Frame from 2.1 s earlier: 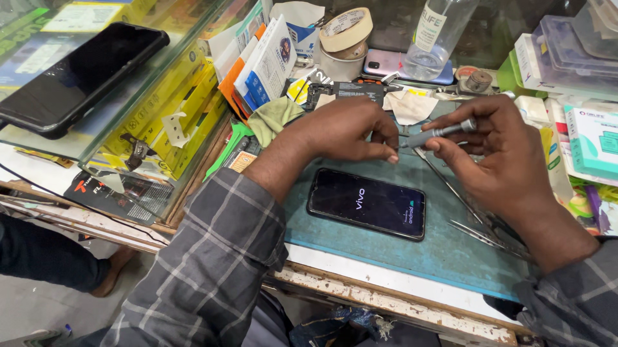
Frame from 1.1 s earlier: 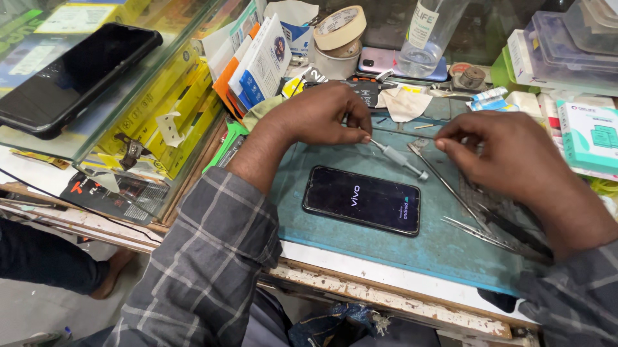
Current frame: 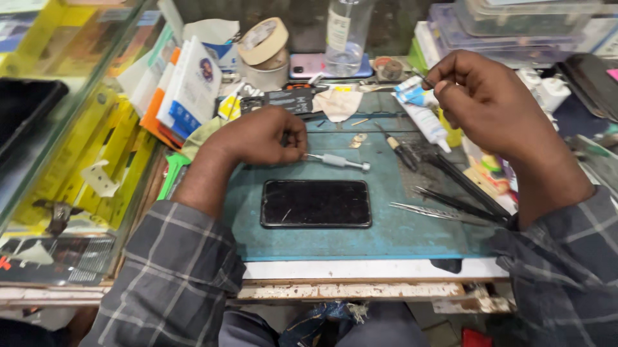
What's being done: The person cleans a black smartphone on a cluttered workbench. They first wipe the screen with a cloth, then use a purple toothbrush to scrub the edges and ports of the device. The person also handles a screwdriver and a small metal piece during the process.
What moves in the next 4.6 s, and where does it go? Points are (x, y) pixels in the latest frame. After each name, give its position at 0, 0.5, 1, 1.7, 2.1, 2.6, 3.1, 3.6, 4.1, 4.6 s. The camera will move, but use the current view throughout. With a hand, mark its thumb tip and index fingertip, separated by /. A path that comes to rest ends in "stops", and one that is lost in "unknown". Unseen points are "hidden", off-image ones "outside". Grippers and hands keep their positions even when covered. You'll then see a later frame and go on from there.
grey precision screwdriver: (337, 161) (337, 161) (337, 161) (337, 161) (337, 161) (337, 161) (337, 161) (337, 161) (352, 164) (353, 146)
bunch of tweezers: (456, 202) (451, 195) (449, 192) (518, 198) (494, 148) (489, 143) (493, 122) stops
black-handled tool with beige band: (401, 151) (401, 151) (401, 151) (401, 151) (401, 151) (401, 151) (399, 148) (456, 156) (454, 152) hidden
left hand: (299, 158)/(300, 154) (306, 158)/(305, 154) (303, 159)/(303, 155) (304, 160)/(305, 157) (302, 161)/(303, 157) (302, 160)/(301, 156) (303, 160)/(302, 156) (307, 157)/(306, 153) (326, 149)/(323, 145) (316, 143)/(315, 137)
right hand: (436, 88)/(429, 86) (446, 218)/(470, 182) (452, 219)/(470, 213) (494, 220)/(512, 190) (468, 171)/(489, 147) (465, 162)/(479, 150) (399, 162)/(407, 144) (463, 161)/(471, 155) (370, 186)/(376, 160) (449, 182)/(440, 164)

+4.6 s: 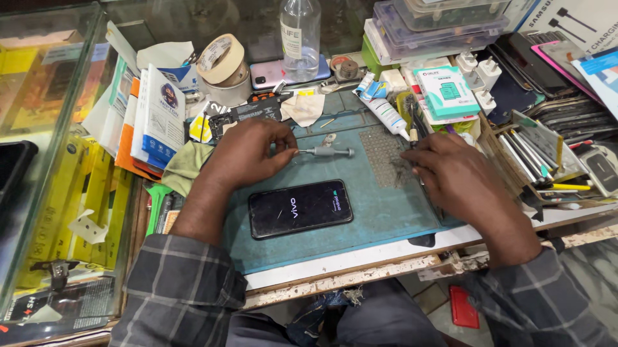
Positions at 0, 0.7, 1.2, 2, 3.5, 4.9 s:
grey precision screwdriver: (325, 151) (316, 166) stops
small metal piece: (329, 139) (329, 139) (329, 139) (329, 139) (329, 146) (328, 124)
left hand: (291, 156)/(289, 150) (274, 170)/(274, 163) (277, 172)/(278, 160) (275, 176)/(279, 162) (267, 164)/(269, 155) (268, 172)/(270, 158)
right hand: (416, 171)/(405, 156) (417, 170)/(413, 161) (396, 184)/(396, 176) (378, 165)/(380, 157) (335, 153)/(339, 141) (339, 125)/(334, 117)

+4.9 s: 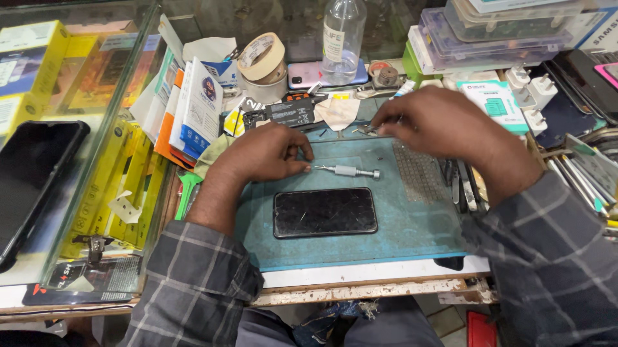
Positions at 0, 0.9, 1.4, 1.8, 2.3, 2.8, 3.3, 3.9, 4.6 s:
grey precision screwdriver: (347, 171) (437, 125) (425, 145) (420, 147) (404, 150) stops
right hand: (382, 133)/(377, 124) (440, 118)/(436, 109) (418, 130)/(417, 118) (414, 131)/(415, 114) (443, 157)/(437, 153) (439, 160)/(434, 159) (438, 156)/(442, 157) (425, 137)/(420, 131) (420, 141)/(424, 139)

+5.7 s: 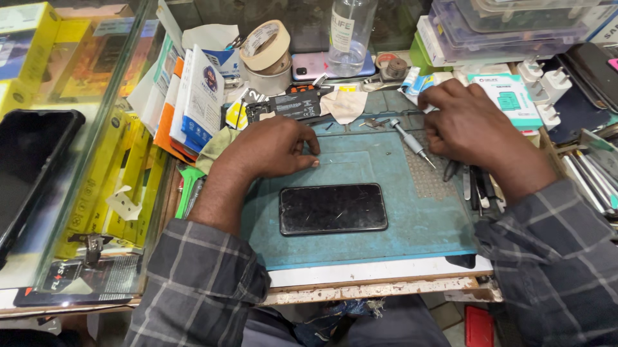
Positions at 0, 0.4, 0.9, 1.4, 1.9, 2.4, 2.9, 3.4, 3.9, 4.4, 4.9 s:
white and blue glue tube: (417, 92) (432, 103) (433, 107) (426, 104) stops
small beige cloth: hidden hidden hidden hidden hidden hidden hidden (273, 148) (270, 138) (255, 100) (243, 100)
left hand: (312, 166)/(311, 152) (312, 168)/(311, 154) (310, 167)/(312, 152) (310, 167)/(311, 153) (312, 167)/(311, 153) (312, 168)/(313, 154) (310, 156)/(309, 143) (284, 135)/(283, 124) (268, 153)/(253, 138) (239, 93)/(234, 92) (201, 72)/(194, 72)
right hand: (433, 146)/(437, 139) (442, 136)/(440, 126) (449, 133)/(454, 128) (450, 159)/(448, 152) (446, 156)/(447, 153) (426, 149)/(428, 135) (397, 157)/(396, 151) (396, 149)/(401, 144) (405, 153)/(408, 146) (406, 152)/(410, 146) (401, 135)/(406, 136)

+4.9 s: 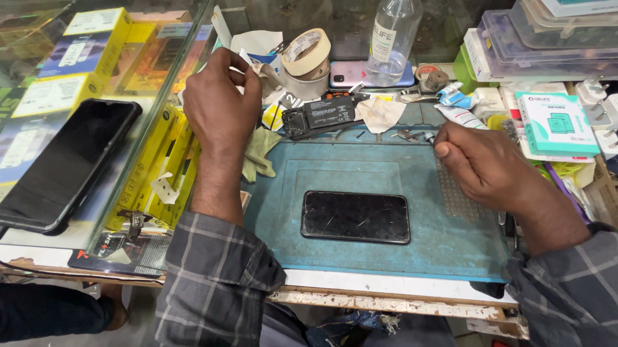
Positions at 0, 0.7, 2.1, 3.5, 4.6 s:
small beige cloth: (284, 101) (269, 100) (278, 117) stops
left hand: (249, 72)/(243, 72) (270, 95)/(260, 81) (326, 143)/(324, 141) (373, 170)/(373, 162) (396, 160)/(393, 162)
right hand: (439, 148)/(444, 150) (423, 161)/(435, 160) (421, 170)/(414, 162) (410, 163)/(410, 155) (400, 172)/(416, 160)

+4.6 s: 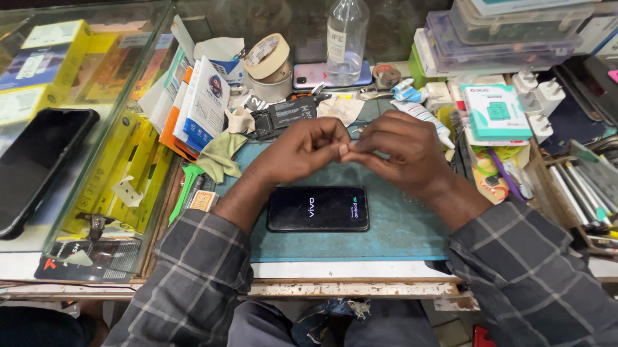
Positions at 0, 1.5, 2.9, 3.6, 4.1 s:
black Vivo smartphone: (318, 209) (321, 207) (315, 184) (306, 189) (291, 189)
purple toothbrush: (505, 173) (505, 173) (505, 173) (501, 169) (476, 207)
left hand: (346, 151)/(344, 153) outside (328, 217)/(318, 145) (311, 218)/(301, 159) (293, 222)/(289, 150)
right hand: (349, 161)/(361, 149) (348, 233)/(340, 186) (505, 145)/(505, 136) (526, 189)/(527, 179) (490, 217)/(485, 195)

